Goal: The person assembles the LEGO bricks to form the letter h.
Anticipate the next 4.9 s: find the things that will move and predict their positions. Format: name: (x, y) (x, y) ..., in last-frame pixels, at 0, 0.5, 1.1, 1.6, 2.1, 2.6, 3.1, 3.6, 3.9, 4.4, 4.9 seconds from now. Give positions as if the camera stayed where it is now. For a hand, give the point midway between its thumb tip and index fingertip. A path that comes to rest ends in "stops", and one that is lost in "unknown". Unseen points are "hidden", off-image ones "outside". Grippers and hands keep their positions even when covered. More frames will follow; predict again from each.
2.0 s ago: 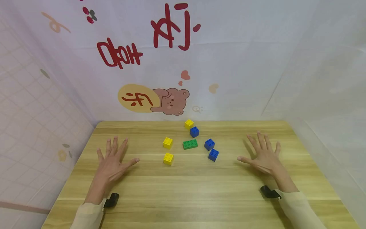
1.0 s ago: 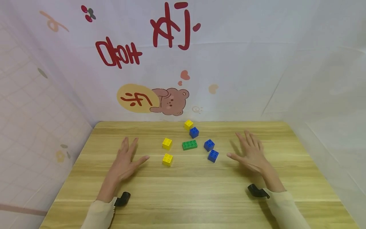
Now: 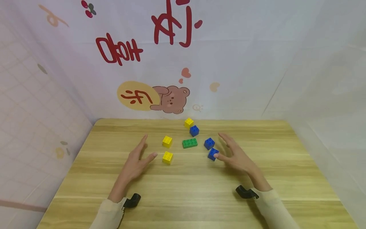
yellow 2x2 LEGO brick: (168, 157) (168, 157) (168, 157) (169, 157) (172, 158) (174, 157) (176, 156) (181, 156) (183, 156) (188, 156) (193, 155)
blue 2x2 LEGO brick: (213, 155) (213, 155) (213, 153) (213, 153) (213, 153) (212, 152) (211, 151) (209, 149) (207, 149) (205, 147) (203, 146)
left hand: (150, 144) (156, 148) (167, 158) (168, 158) (171, 159) (174, 158) (176, 158) (181, 157) (183, 157) (188, 156) (193, 156)
right hand: (218, 144) (216, 149) (211, 154) (212, 154) (211, 154) (210, 153) (209, 153) (207, 151) (206, 150) (203, 148) (200, 148)

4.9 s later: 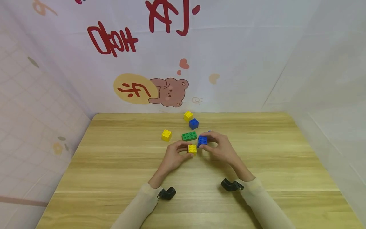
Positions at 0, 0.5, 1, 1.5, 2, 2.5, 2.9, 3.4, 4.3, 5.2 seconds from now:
blue 2x2 LEGO brick: (202, 141) (201, 142) (198, 145) (198, 145) (198, 145) (198, 146) (197, 146) (198, 145) (200, 141) (200, 140)
left hand: (192, 151) (197, 150) (198, 150) (197, 150) (198, 150) (198, 150) (197, 152) (197, 150) (191, 142) (169, 132)
right hand: (200, 142) (198, 144) (196, 146) (195, 147) (196, 148) (196, 148) (196, 148) (195, 147) (200, 139) (209, 136)

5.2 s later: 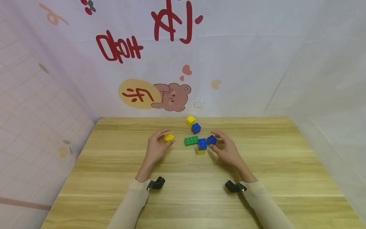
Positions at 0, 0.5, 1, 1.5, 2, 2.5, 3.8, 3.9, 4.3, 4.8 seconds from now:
yellow 2x2 LEGO brick: (169, 138) (169, 139) (170, 141) (170, 141) (172, 144) (175, 147) (181, 154) (181, 153) (184, 155) (185, 156)
blue 2x2 LEGO brick: (212, 140) (211, 141) (212, 143) (213, 144) (212, 146) (212, 149) (211, 157) (211, 157) (208, 158) (207, 159)
left hand: (172, 136) (169, 139) (170, 143) (170, 143) (171, 146) (173, 150) (181, 156) (181, 156) (183, 157) (185, 159)
right hand: (211, 140) (210, 141) (211, 143) (210, 145) (210, 147) (210, 150) (210, 158) (210, 159) (208, 161) (207, 161)

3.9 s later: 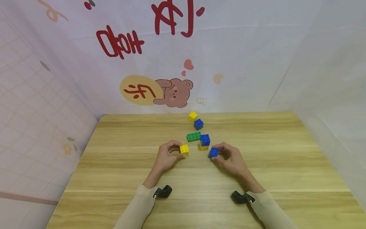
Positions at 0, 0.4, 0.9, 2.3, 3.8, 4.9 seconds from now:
blue 2x2 LEGO brick: (214, 153) (211, 154) (210, 155) (200, 153) (188, 150) (188, 148)
right hand: (213, 155) (211, 157) (210, 157) (199, 154) (186, 150) (186, 149)

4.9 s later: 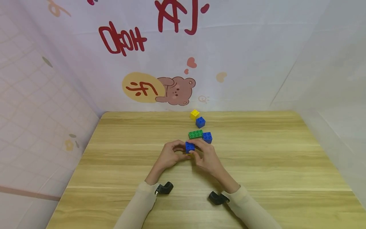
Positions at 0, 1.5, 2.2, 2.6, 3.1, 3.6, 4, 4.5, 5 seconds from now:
yellow 2x2 LEGO brick: hidden hidden (190, 154) (190, 152) (192, 148) (194, 147) (194, 148) (196, 148) (197, 148)
blue 2x2 LEGO brick: (190, 147) (189, 147) (189, 146) (189, 145) (191, 141) (192, 139) (192, 140) (194, 141) (196, 140)
left hand: (190, 153) (188, 151) (189, 152) (189, 150) (191, 146) (192, 144) (191, 144) (194, 145) (196, 146)
right hand: (188, 148) (187, 149) (194, 141) (204, 131) (212, 123) (209, 123) (208, 127) (208, 132) (206, 135)

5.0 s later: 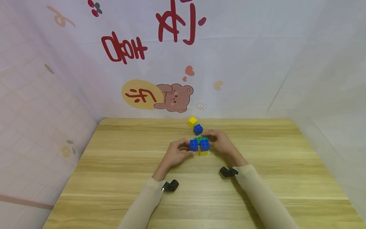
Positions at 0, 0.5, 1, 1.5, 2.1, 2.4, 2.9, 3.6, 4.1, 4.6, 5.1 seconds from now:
green 2x4 LEGO plate: (201, 139) (204, 138) (207, 137) (210, 135) (209, 133) (207, 134) (206, 133) (202, 136) (200, 139) stops
left hand: (194, 151) (194, 150) (195, 150) (194, 151) (194, 150) (194, 151) (194, 150) (195, 150) (194, 149) (194, 144) (194, 143)
right hand: (204, 140) (208, 140) (210, 139) (211, 137) (210, 134) (209, 135) (206, 134) (202, 137) (200, 139) stops

